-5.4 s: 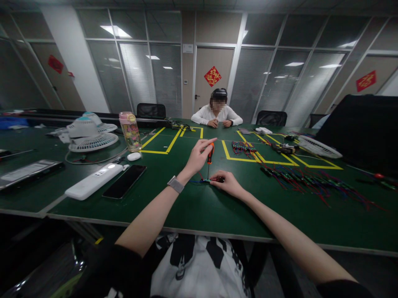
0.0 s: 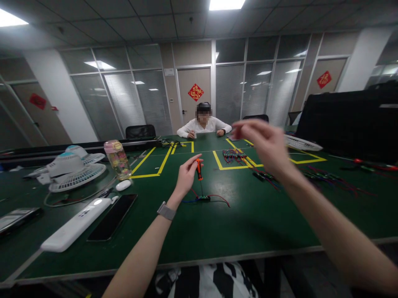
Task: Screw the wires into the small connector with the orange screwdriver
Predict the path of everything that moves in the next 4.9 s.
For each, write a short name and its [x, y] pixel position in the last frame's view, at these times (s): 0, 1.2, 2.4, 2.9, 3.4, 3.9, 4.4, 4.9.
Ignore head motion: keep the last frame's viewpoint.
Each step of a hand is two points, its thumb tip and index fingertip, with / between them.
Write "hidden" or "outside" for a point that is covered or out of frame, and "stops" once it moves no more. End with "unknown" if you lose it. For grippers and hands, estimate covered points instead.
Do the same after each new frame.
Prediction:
right hand: [231, 148]/[225, 147] [201, 199]/[200, 197] [207, 200]/[206, 198] stops

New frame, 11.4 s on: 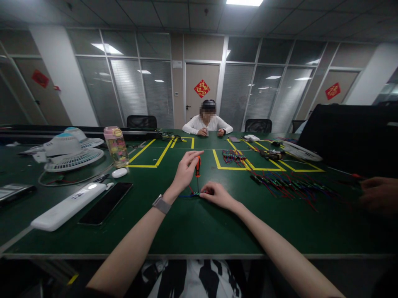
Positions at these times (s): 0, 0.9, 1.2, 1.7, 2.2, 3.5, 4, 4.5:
left hand: [200, 158]/[204, 153] [201, 159]/[203, 153] [200, 159]/[203, 153] [199, 158]/[203, 153] [199, 158]/[203, 152] [218, 174]/[222, 169] [200, 157]/[206, 154] [194, 157]/[197, 152]

